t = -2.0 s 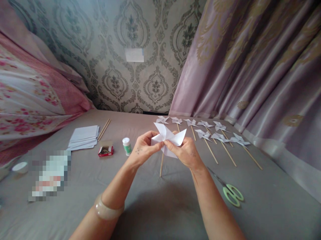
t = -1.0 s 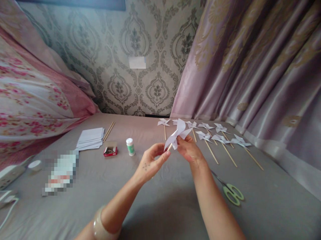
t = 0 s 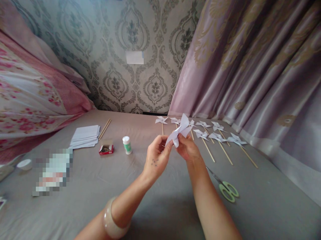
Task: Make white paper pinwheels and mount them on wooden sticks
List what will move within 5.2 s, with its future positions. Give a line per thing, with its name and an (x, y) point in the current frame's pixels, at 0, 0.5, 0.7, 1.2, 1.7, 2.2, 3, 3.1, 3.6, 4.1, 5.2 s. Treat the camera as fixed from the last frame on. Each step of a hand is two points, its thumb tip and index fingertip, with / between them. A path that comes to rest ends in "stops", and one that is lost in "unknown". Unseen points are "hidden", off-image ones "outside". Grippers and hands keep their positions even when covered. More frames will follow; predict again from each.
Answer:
white paper pinwheel on a wooden stick: (179, 133) (188, 138) (192, 141) (194, 144) (186, 134) (147, 121) (159, 129) (162, 132) (163, 133) (166, 133) (173, 133)
left hand: (175, 141)/(173, 142) (184, 145)/(178, 147) (186, 149)/(183, 150) (187, 150)/(184, 152) (181, 144)/(177, 147) (151, 127)/(148, 126) (158, 155)/(157, 153) (158, 157)/(157, 156) (156, 158)/(156, 157) (159, 160)/(158, 159) (160, 161)/(159, 162)
right hand: (178, 134)/(176, 133) (185, 140)/(186, 145) (190, 142)/(191, 147) (193, 145)/(194, 148) (189, 137)/(182, 138) (150, 160)/(154, 163) (172, 144)/(172, 145) (182, 133)/(180, 127) (173, 145)/(171, 142) (173, 135)/(174, 141) (184, 128)/(182, 129)

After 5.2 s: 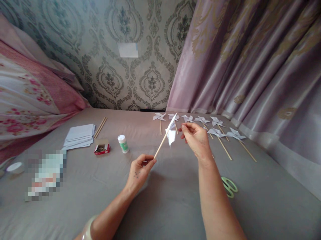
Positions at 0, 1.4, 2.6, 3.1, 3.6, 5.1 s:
left hand: (157, 160)/(156, 161) (156, 160)/(160, 158) (158, 160)/(163, 160) (158, 160)/(163, 161) (156, 159)/(161, 161) (153, 161)/(156, 164)
right hand: (181, 125)/(179, 126) (166, 132)/(166, 136) (166, 131)/(165, 131) (168, 131)/(166, 128) (171, 131)/(170, 127) (173, 137)/(171, 137)

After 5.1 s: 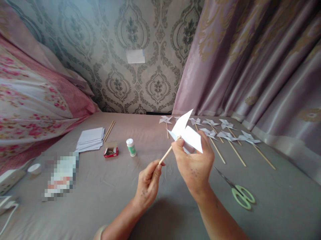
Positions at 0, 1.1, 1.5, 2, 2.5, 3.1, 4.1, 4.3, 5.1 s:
white paper pinwheel on a wooden stick: (182, 134) (164, 134) (166, 134) (167, 136) (167, 136) (173, 140) (161, 140) (162, 140) (193, 132)
left hand: (162, 166)/(165, 169) (159, 159)/(163, 162) (159, 160)/(163, 161) (160, 160)/(163, 161) (160, 159)/(164, 162) (164, 161)/(167, 164) (166, 164)/(170, 163) (168, 165)/(170, 163) (160, 160)/(159, 156)
right hand: (183, 142)/(181, 142) (184, 140)/(178, 132) (184, 145)/(179, 137) (187, 146)/(182, 133) (187, 144)/(182, 132) (192, 148)/(186, 142) (165, 177)/(165, 178) (165, 179)/(165, 181) (200, 157)/(198, 158)

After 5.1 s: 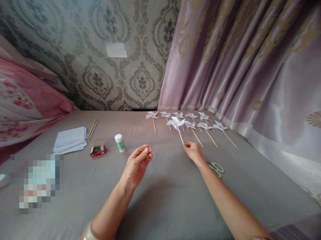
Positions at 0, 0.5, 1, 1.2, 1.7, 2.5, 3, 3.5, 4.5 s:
left hand: (150, 150)/(148, 147) (144, 147)/(145, 140) (140, 146)/(144, 139) (135, 145)/(143, 137) (137, 146)/(142, 139) (111, 150)/(115, 152) (74, 139)/(73, 139) unknown
right hand: (184, 145)/(182, 147) (184, 142)/(182, 143) (183, 142)/(182, 144) (183, 142)/(183, 144) (185, 141)/(184, 141) (163, 161)/(165, 163) stops

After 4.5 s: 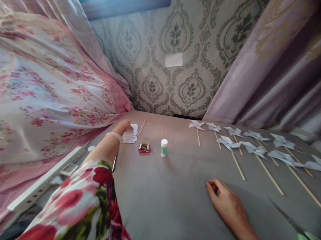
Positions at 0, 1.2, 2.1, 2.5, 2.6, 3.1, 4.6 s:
square sheet of white paper: (131, 130) (127, 118) (224, 184) (236, 181) (237, 181) (234, 179) (205, 161)
scissors with light green handles: (298, 230) (298, 230) (298, 230) (298, 230) (298, 230) (298, 230) (310, 239)
left hand: (133, 132)/(130, 128) (131, 118)/(129, 118) (207, 179)/(208, 181) (215, 176)/(206, 175) (217, 179)/(209, 177) (222, 186)/(214, 177) (205, 170)/(199, 168)
right hand: (208, 183)/(208, 187) (208, 182)/(208, 186) (221, 178)/(213, 176) (233, 177)/(224, 174) (233, 177)/(224, 173) (222, 178)/(221, 174) outside

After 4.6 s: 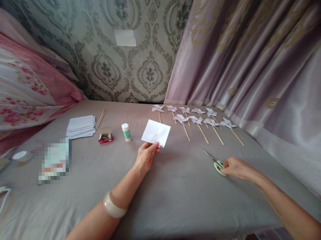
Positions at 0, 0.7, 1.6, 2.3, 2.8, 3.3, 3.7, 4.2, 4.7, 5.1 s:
square sheet of white paper: (156, 133) (154, 120) (167, 124) (168, 124) (168, 124) (168, 123) (167, 123) (170, 125) (173, 126) (173, 126)
scissors with light green handles: (217, 163) (177, 146) (176, 151) (176, 152) (176, 152) (176, 151) (176, 151) (178, 150) stops
left hand: (161, 142)/(157, 142) (158, 130)/(153, 133) (170, 134)/(166, 135) (170, 134)/(167, 136) (170, 134)/(167, 135) (170, 133)/(166, 136) (170, 133)/(166, 136) (173, 136)/(170, 137) (175, 138)/(173, 140) (175, 137)/(172, 140)
right hand: (221, 170)/(229, 174) (169, 146)/(174, 154) (172, 153)/(174, 161) (170, 154)/(175, 162) (169, 155)/(176, 162) (167, 156)/(177, 162) (167, 155)/(177, 161) (168, 154)/(178, 160) (170, 152)/(178, 160) (170, 152)/(178, 159)

